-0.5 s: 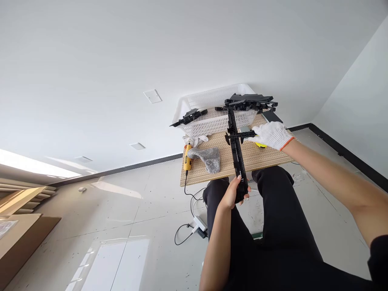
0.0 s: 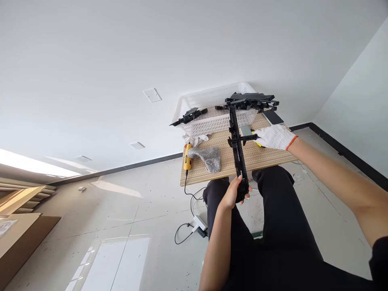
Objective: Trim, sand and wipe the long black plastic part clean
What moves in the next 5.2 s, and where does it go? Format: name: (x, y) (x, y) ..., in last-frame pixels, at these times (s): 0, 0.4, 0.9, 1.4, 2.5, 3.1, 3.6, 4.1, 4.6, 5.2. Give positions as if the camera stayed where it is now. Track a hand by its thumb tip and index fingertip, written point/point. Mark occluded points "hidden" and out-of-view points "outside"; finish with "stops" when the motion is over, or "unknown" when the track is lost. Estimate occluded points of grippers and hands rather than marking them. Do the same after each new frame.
long black plastic part: (237, 150) (238, 149) (238, 149) (237, 147) (235, 142) (232, 136) (231, 135) stops
black caliper: (246, 138) (247, 138) (247, 138) (245, 143) (246, 145) (243, 149) (243, 153) (243, 153) (245, 159) (246, 159)
left hand: (242, 174)/(248, 180) (242, 175)/(248, 181) (243, 175)/(248, 181) (241, 174)/(245, 175) (239, 175)/(244, 172) (236, 175)/(233, 166) (238, 174)/(234, 168) (239, 175)/(233, 168) (241, 172)/(238, 176) (241, 172)/(238, 175)
right hand: (255, 138)/(256, 135) (255, 138)/(263, 136) (253, 139)/(264, 136) (252, 144)/(262, 142) (251, 148)/(261, 142) (251, 150)/(260, 147) (252, 153)/(259, 152) (248, 156)/(259, 151) (255, 158)/(261, 157) (252, 161)/(264, 159)

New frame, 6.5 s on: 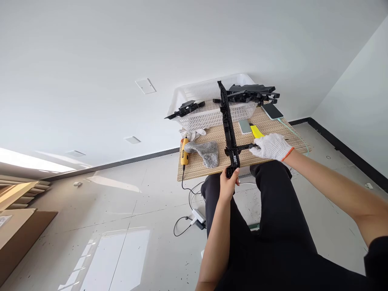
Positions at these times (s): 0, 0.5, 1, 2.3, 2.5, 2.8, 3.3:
black caliper: (243, 147) (241, 142) (241, 136) (240, 129) (241, 129) (241, 132) (239, 119)
left hand: (239, 167)/(236, 170) (239, 167)/(237, 170) (239, 168)/(237, 171) (232, 167)/(233, 172) stops
right hand: (251, 147)/(258, 145) (250, 142)/(258, 142) (250, 137)/(258, 136) (248, 130)/(256, 128) (247, 131)/(257, 129) (247, 134)/(257, 133) (248, 122)/(254, 120)

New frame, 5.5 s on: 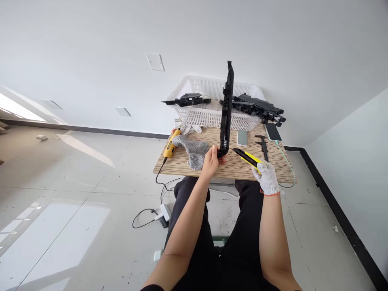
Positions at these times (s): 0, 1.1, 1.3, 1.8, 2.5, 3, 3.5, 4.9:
long black plastic part: (227, 111) (219, 113) stops
left hand: (217, 144)/(222, 150) (225, 163)/(221, 155) stops

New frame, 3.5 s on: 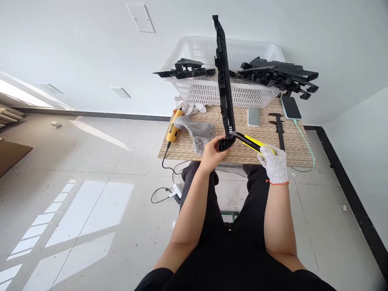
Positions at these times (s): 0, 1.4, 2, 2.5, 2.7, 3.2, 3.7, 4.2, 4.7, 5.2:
long black plastic part: (224, 84) (224, 84) (223, 84) (221, 85) (218, 94) (215, 103) (217, 108) stops
yellow and black utility knife: (253, 144) (248, 152) (251, 150) (257, 142) (257, 142) (256, 142) (251, 149) (250, 145) (248, 148) (245, 153)
left hand: (234, 147)/(228, 138) (233, 149)/(228, 138) (234, 148)/(228, 138) (228, 144)/(219, 131) (230, 144)/(226, 138) (219, 133)/(224, 148) (220, 134)/(225, 140) (220, 135)/(226, 139) (216, 133)/(223, 137) (217, 133)/(223, 137)
right hand: (258, 147)/(259, 148) (254, 149)/(257, 151) (257, 148)/(260, 150) (265, 144)/(267, 150) (265, 144)/(268, 151) (264, 145)/(265, 149) (259, 150)/(259, 151) (254, 149)/(253, 150) (253, 150)/(252, 152) (252, 152)/(251, 151)

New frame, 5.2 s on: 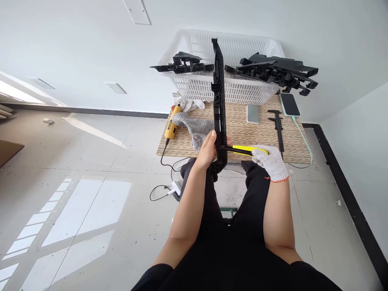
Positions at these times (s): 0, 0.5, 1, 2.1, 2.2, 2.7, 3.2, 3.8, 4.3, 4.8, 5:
long black plastic part: (219, 106) (221, 106) (221, 106) (220, 106) (220, 106) (215, 107) (218, 97) (228, 91) (239, 95) stops
yellow and black utility knife: (244, 150) (247, 147) (250, 142) (249, 145) (257, 140) (259, 136) (254, 145) (254, 155) stops
left hand: (217, 129)/(223, 134) (217, 129)/(223, 133) (217, 130)/(223, 134) (217, 130)/(222, 134) (216, 129)/(222, 134) (226, 137)/(219, 135) (230, 141)/(221, 132) (233, 146)/(225, 133) (235, 148)/(228, 134) stops
right hand: (252, 149)/(251, 148) (252, 149)/(250, 147) (253, 147)/(253, 146) (256, 147)/(254, 144) (266, 143)/(259, 140) (248, 144)/(252, 136) (249, 149)/(248, 141) (252, 156)/(249, 147) stops

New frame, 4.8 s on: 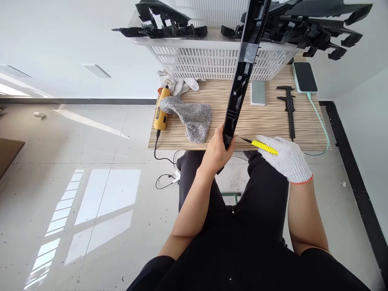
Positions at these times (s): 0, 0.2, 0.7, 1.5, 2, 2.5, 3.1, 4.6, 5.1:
long black plastic part: (244, 68) (243, 68) (240, 67) (238, 67) (242, 68) (224, 71) (219, 98) (211, 96) (210, 97)
yellow and black utility knife: (261, 145) (261, 146) (259, 145) (258, 145) (255, 145) (266, 137) (260, 111) (246, 136) (246, 131)
left hand: (237, 138)/(229, 122) (237, 138)/(229, 121) (236, 138)/(227, 121) (235, 137)/(226, 120) (235, 138)/(230, 121) (233, 135)/(225, 120) (222, 124)/(221, 125) (210, 120)/(221, 121) (212, 119)/(219, 123)
right hand: (260, 148)/(256, 136) (260, 148)/(255, 136) (258, 148)/(253, 136) (259, 148)/(253, 135) (257, 147)/(252, 136) (259, 141)/(258, 131) (263, 107)/(258, 106) (245, 138)/(247, 134) (247, 136)/(248, 131)

